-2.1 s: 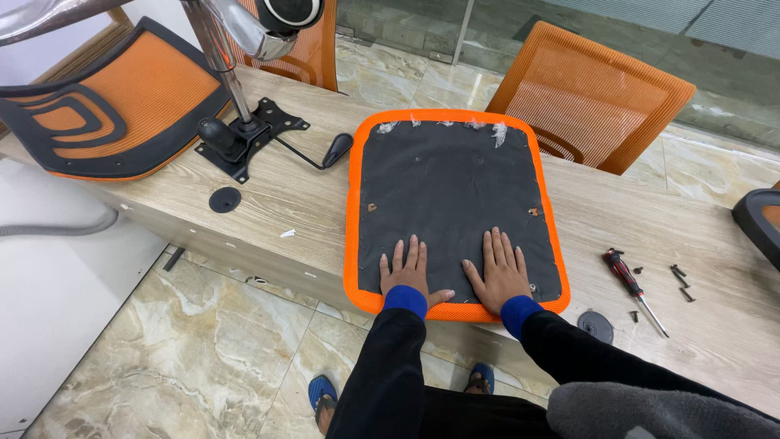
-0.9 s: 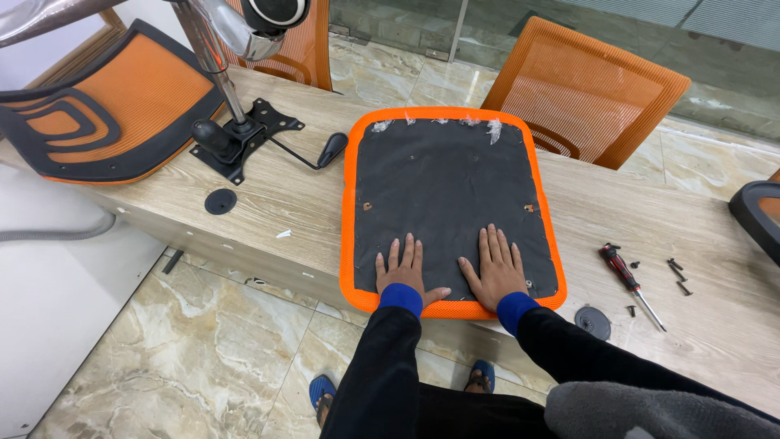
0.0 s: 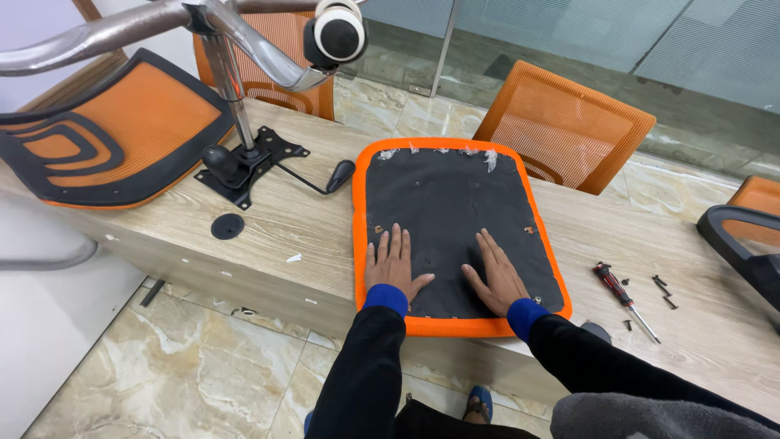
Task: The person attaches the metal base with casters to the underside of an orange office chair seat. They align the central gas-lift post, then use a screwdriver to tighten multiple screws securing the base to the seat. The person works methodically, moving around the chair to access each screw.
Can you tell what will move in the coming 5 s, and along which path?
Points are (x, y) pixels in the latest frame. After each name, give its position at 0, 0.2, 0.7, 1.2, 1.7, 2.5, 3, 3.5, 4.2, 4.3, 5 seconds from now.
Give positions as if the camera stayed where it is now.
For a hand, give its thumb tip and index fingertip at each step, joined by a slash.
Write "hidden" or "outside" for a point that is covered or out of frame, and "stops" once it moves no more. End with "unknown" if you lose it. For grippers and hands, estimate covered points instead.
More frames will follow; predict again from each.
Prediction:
chrome chair base with casters, post and mounting plate: (230, 85) (230, 85) (230, 85) (230, 85) (230, 85) (230, 85) (230, 85) (240, 65) (240, 61) (242, 53) (348, 66)
left hand: (434, 277)/(404, 230) (390, 263)/(363, 218) (329, 265)/(307, 220) (276, 249)/(236, 210) (232, 225)/(191, 179) (195, 173)/(159, 123) (191, 125)/(152, 74) (229, 70)/(198, 40) (228, 62)/(207, 41) (230, 58)/(209, 37) (348, 76)/(322, 39)
right hand: (466, 268)/(481, 234) (439, 258)/(446, 227) (375, 242)/(382, 232) (337, 219)/(338, 208) (300, 193)/(306, 176) (238, 146)/(260, 116) (205, 93)/(244, 66) (216, 77)/(232, 58) (217, 66)/(230, 57) (215, 61)/(232, 51) (324, 85)/(342, 66)

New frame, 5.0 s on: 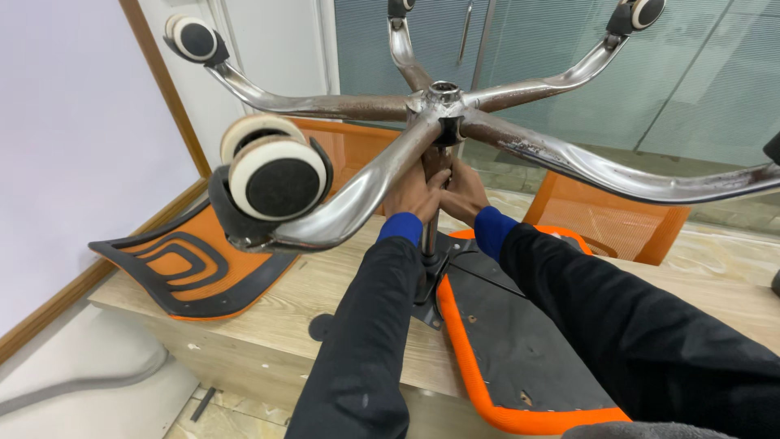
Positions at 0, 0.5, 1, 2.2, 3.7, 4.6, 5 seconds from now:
chrome chair base with casters, post and mounting plate: (436, 165) (548, 187) (562, 195) (563, 221) (550, 212) (555, 217) (549, 215)
left hand: (448, 173)/(420, 147) (564, 198)/(529, 175) (567, 208)/(533, 187) (559, 360)/(518, 332) (570, 315)/(534, 296) (584, 301)/(557, 304) (571, 320)/(547, 312)
right hand: (428, 182)/(438, 166) (543, 207)/(537, 195) (554, 223)/(555, 198) (581, 374)/(585, 368) (590, 346)/(588, 339) (624, 322)/(617, 315) (625, 321)/(617, 314)

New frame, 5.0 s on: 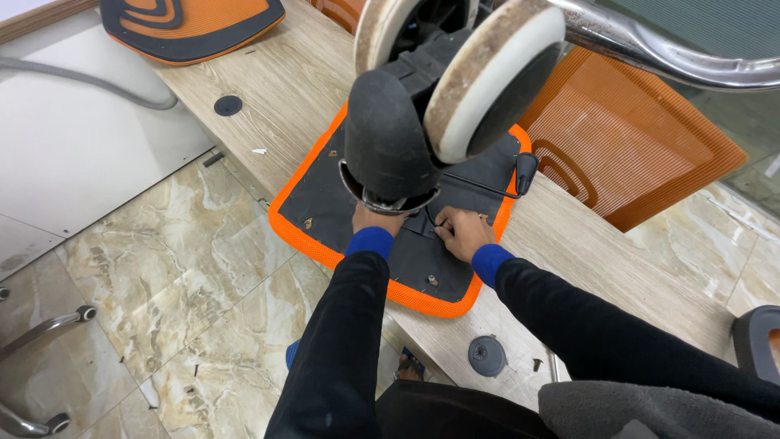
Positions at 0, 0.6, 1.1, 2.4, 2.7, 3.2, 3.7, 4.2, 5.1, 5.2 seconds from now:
chrome chair base with casters, post and mounting plate: (433, 91) (428, 72) (442, 77) (445, 93) (446, 92) (442, 97) (443, 94) (438, 97) (428, 95) (428, 95)
left hand: (404, 210)/(391, 192) (349, 222)/(344, 192) (352, 214)/(351, 190) (351, 204)/(357, 200) (348, 202)/(355, 196) (324, 203)/(296, 173) (322, 202)/(293, 198) (314, 202)/(285, 184) (350, 225)/(350, 194) (358, 226)/(363, 205)
right hand: (438, 231)/(440, 224) (421, 240)/(433, 221) (419, 238)/(435, 225) (421, 244)/(432, 228) (422, 243)/(431, 228) (463, 274)/(484, 306) (459, 281)/(465, 304) (447, 290)/(467, 309) (406, 245)/(419, 233) (433, 261)/(446, 249)

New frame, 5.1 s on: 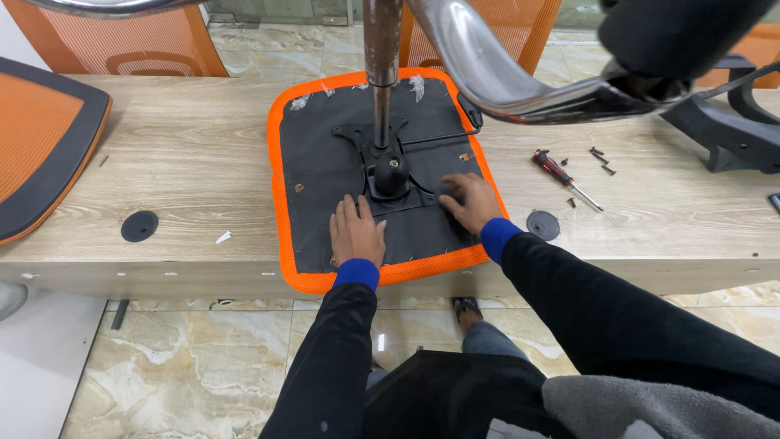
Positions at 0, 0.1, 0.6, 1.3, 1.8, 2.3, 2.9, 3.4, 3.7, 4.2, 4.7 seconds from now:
chrome chair base with casters, post and mounting plate: (381, 55) (381, 55) (381, 55) (381, 55) (381, 55) (381, 55) (363, 25) (392, 53) stops
small black screw: (570, 202) (570, 202) (570, 202) (569, 199) (511, 170) (464, 118) (460, 46) (452, 106) (458, 172) (430, 199) (423, 203)
left hand: (381, 222)/(359, 197) (394, 215)/(381, 195) (524, 186)/(517, 179) (502, 191)/(493, 178) (470, 179)/(456, 170) (517, 71)/(470, 71) (388, 11)/(385, 88) (383, 89)/(309, 88) (418, 187)/(380, 168) (416, 225)/(403, 213) (422, 214)/(412, 201)
right hand: (443, 197)/(444, 178) (472, 191)/(473, 174) (595, 196)/(601, 197) (583, 202)/(582, 196) (530, 173)/(524, 164) (493, 128)/(486, 113) (482, 60)/(479, 43) (472, 119)/(466, 104) (470, 176)/(468, 165) (441, 203)/(438, 193) (434, 207)/(432, 193)

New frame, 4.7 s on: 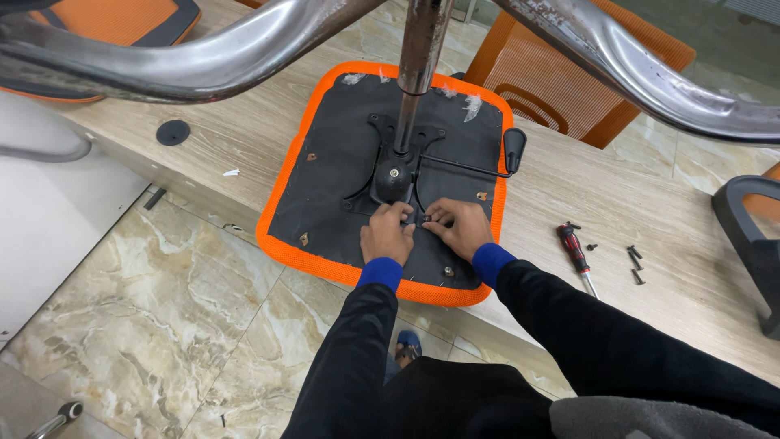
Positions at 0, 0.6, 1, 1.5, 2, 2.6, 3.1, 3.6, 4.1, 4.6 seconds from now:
red and black screwdriver: (579, 261) (579, 261) (579, 261) (574, 247) (528, 175) (466, 187) (451, 188) (446, 192) (444, 193) (442, 200)
left hand: (413, 228)/(409, 212) (425, 217)/(419, 214) (427, 218)/(423, 216) (427, 216)/(423, 211) (430, 228)/(427, 210) (431, 222)/(427, 210) stops
right hand: (426, 227)/(431, 213) (427, 222)/(426, 212) (474, 210)/(480, 206) (557, 255)/(581, 246) (529, 173)/(525, 168) (465, 195)/(495, 155) (449, 200)/(463, 159) (446, 203)/(454, 166) (444, 203)/(455, 167) (440, 212)/(446, 180)

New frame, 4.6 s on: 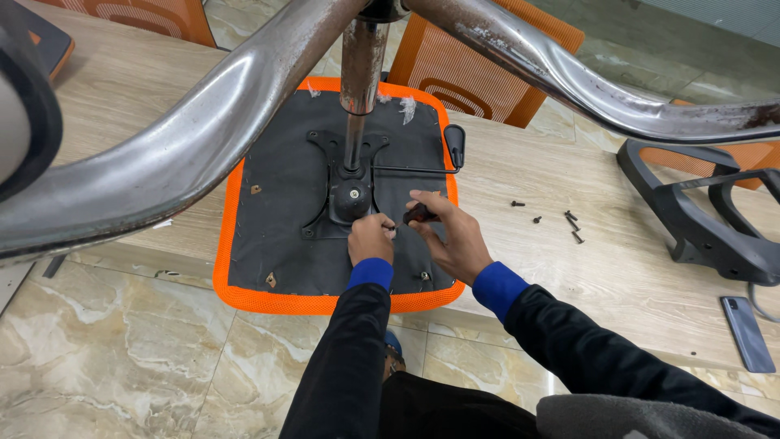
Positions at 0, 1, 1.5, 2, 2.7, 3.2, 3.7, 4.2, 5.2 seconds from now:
red and black screwdriver: (416, 215) (413, 207) (404, 214) (409, 218) (433, 207) (441, 212) (426, 205) (422, 206) (437, 216)
left hand: (389, 232)/(390, 224) (389, 232)/(388, 225) (390, 242)/(384, 224) (399, 266)/(390, 236) (401, 267)/(383, 234) (403, 265)/(385, 232) (404, 274)/(391, 236) stops
right hand: (413, 225)/(416, 194) (415, 216)/(421, 180) (409, 221)/(408, 185) (411, 217)/(408, 183) (414, 201)/(414, 164) (424, 210)/(420, 168) (413, 204)/(415, 168) (411, 191)/(413, 153) (413, 206)/(405, 172)

